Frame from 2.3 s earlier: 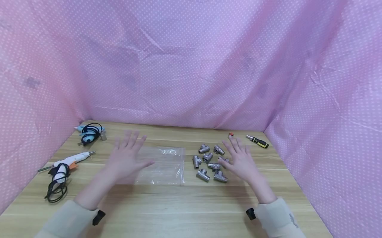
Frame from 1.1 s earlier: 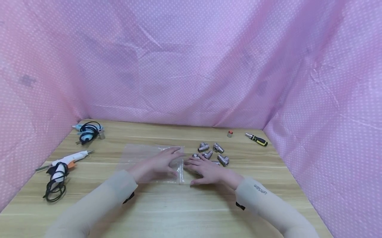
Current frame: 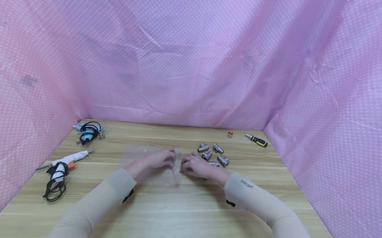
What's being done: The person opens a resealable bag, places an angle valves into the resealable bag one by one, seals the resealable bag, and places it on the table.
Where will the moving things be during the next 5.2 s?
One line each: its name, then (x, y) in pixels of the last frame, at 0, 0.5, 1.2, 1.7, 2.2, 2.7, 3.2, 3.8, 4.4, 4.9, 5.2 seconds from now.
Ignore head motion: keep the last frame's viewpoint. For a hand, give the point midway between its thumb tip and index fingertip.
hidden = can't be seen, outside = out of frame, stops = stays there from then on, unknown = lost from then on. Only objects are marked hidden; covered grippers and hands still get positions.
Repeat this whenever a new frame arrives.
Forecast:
clear resealable plastic bag: (150, 166) (155, 168) (156, 171) (159, 170) (162, 162) (159, 164) (160, 167) (163, 167) stops
silver angle valve: (202, 174) (202, 174) (202, 174) (202, 174) (202, 174) (202, 174) (202, 174) (202, 174) (202, 174) (204, 170) (206, 161)
left hand: (172, 166) (166, 156) (167, 166) (160, 159) (177, 160) (174, 156) (171, 152) (165, 162) (166, 155) (167, 153) (169, 153)
right hand: (180, 175) (184, 166) (188, 166) (190, 167) (187, 166) (187, 169) (187, 170) (196, 162) (201, 174) (202, 173) (202, 164)

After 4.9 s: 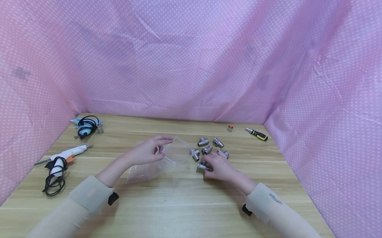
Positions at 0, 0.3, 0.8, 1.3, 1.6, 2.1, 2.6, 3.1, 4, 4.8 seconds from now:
silver angle valve: (204, 166) (206, 158) (192, 151) (187, 153) (176, 168) (169, 166) stops
silver angle valve: (219, 172) (219, 172) (219, 172) (219, 172) (219, 172) (219, 172) (219, 172) (219, 170) (217, 157) (190, 151)
right hand: (201, 169) (202, 159) (189, 152) (184, 154) (186, 153) (199, 152) (215, 166) (215, 172) (213, 159) (186, 152)

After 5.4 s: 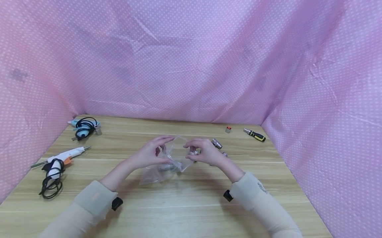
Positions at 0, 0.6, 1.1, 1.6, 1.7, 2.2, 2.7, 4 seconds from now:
silver angle valve: (193, 155) (193, 155) (193, 155) (193, 156) (193, 156) (198, 153) (205, 147) (186, 150)
left hand: (170, 151) (168, 151) (164, 150) (163, 150) (163, 150) (163, 150) (165, 148) (165, 147)
right hand: (184, 154) (202, 152) (200, 156) (192, 156) (191, 157) (194, 154) (203, 147) (184, 150)

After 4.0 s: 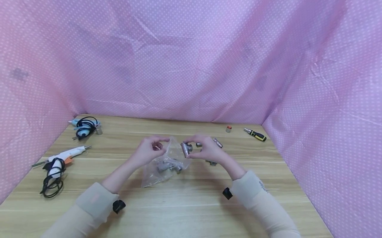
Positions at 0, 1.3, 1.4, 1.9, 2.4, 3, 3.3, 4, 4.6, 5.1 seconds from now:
silver angle valve: (177, 166) (175, 166) (174, 166) (170, 168) stops
silver angle valve: (186, 149) (184, 152) (182, 156) (174, 162) stops
silver angle valve: (212, 162) (212, 162) (212, 162) (212, 162) (212, 162) (212, 162) (212, 160) (211, 160) (210, 151) (199, 144)
right hand: (184, 150) (181, 153) (182, 152) (187, 152) (209, 150) (213, 159) (212, 161) (212, 161) (211, 153) (199, 145)

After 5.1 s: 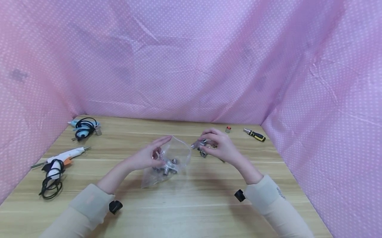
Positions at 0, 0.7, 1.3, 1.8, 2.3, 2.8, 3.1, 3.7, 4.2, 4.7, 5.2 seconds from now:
silver angle valve: (199, 144) (183, 150) (179, 165) stops
silver angle valve: (204, 153) (204, 153) (204, 153) (204, 153) (204, 153) (204, 153) (205, 151) (206, 149) (209, 144) (202, 140) (186, 149)
right hand: (198, 145) (180, 151) (180, 154) (193, 146) (204, 148) (204, 153) (203, 153) (203, 150) (205, 144) (202, 140) (185, 149)

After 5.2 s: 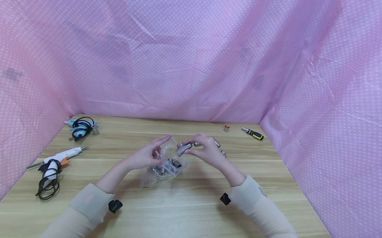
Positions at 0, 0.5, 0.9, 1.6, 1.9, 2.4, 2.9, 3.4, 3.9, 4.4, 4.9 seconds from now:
silver angle valve: (184, 148) (177, 157) (173, 163) stops
silver angle valve: (223, 154) (223, 154) (223, 154) (223, 154) (223, 154) (223, 154) (221, 155) (218, 149) (209, 145) (186, 151) (178, 159)
right hand: (183, 149) (176, 155) (179, 154) (208, 143) (217, 147) (219, 157) (218, 158) (216, 152) (207, 149) (184, 155) (179, 158)

